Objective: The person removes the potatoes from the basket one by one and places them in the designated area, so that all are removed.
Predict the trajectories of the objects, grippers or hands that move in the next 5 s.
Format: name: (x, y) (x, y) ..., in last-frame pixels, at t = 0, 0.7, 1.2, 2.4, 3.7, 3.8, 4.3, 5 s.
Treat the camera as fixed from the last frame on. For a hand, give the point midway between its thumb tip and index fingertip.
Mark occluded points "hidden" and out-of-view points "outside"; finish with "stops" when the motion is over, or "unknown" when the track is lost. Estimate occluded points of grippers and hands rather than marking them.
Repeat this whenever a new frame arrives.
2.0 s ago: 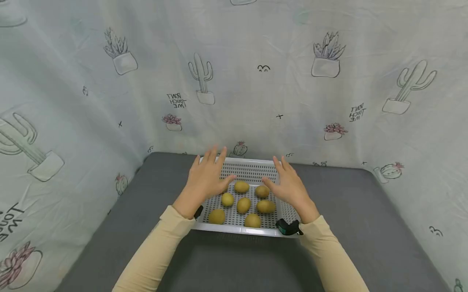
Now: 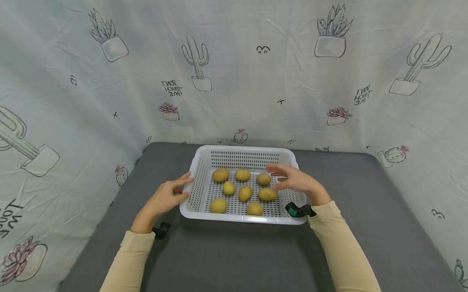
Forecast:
long oval yellow potato: (268, 195) (268, 195) (268, 195) (267, 196) (264, 180) (266, 178) (287, 170) (313, 176)
right hand: (267, 177) (262, 187) (261, 192) (264, 198) (260, 180) (262, 178) (284, 170) (312, 175)

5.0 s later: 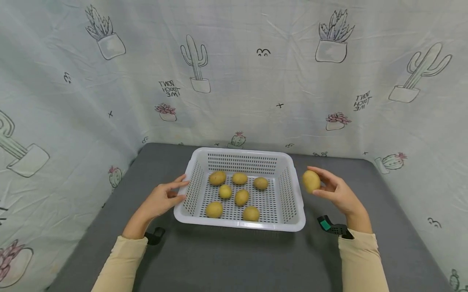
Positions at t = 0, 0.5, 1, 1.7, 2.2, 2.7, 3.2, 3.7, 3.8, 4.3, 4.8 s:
long oval yellow potato: (311, 182) (320, 194) (319, 201) (315, 200) stops
right hand: (310, 181) (320, 194) (318, 200) (313, 198) (312, 196) (314, 197) (319, 196) (325, 191) (325, 190) (320, 178) (298, 162)

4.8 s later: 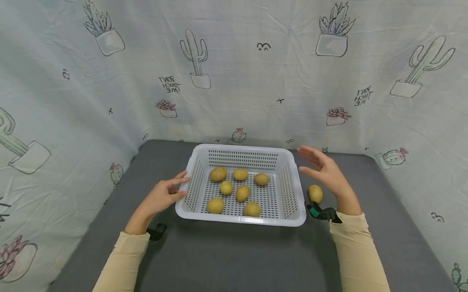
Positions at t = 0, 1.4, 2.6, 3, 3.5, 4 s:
right hand: (299, 158) (256, 163) (259, 182) (259, 182) (256, 179) (253, 176)

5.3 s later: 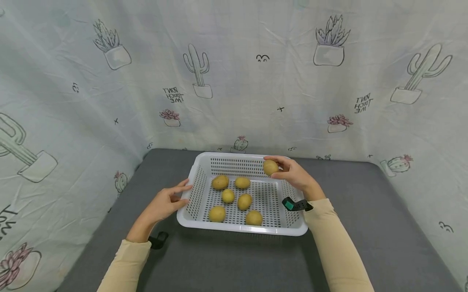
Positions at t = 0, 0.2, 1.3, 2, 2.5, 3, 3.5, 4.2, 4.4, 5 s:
small brownish potato: (271, 168) (274, 168) (320, 174) (335, 194) (335, 202) stops
right hand: (265, 167) (269, 167) (319, 172) (333, 193) (334, 200) (334, 200) (337, 201) (345, 202) (346, 202) (330, 198)

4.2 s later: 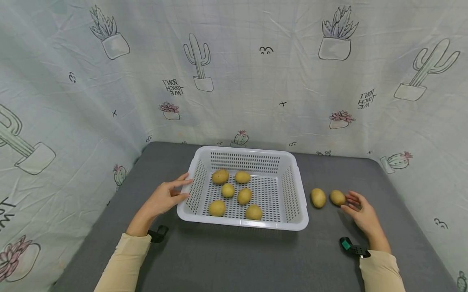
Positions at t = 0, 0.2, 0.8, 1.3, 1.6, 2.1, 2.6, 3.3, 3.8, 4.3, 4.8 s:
right hand: (345, 199) (347, 198) (331, 195) (315, 182) (299, 171) (267, 166) (246, 171) (244, 199) (247, 207) (249, 214) (250, 216)

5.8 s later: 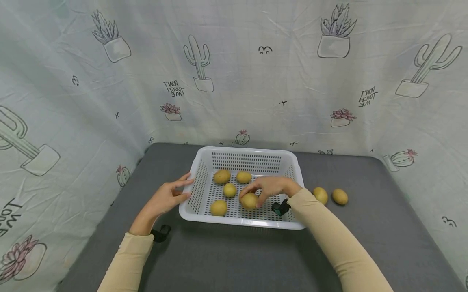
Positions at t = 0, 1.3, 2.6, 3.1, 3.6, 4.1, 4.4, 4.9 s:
plump round yellow potato: (249, 200) (260, 175) (329, 171) (352, 182) (362, 193) (361, 200) stops
right hand: (246, 203) (254, 177) (328, 168) (350, 180) (361, 190) (361, 196) stops

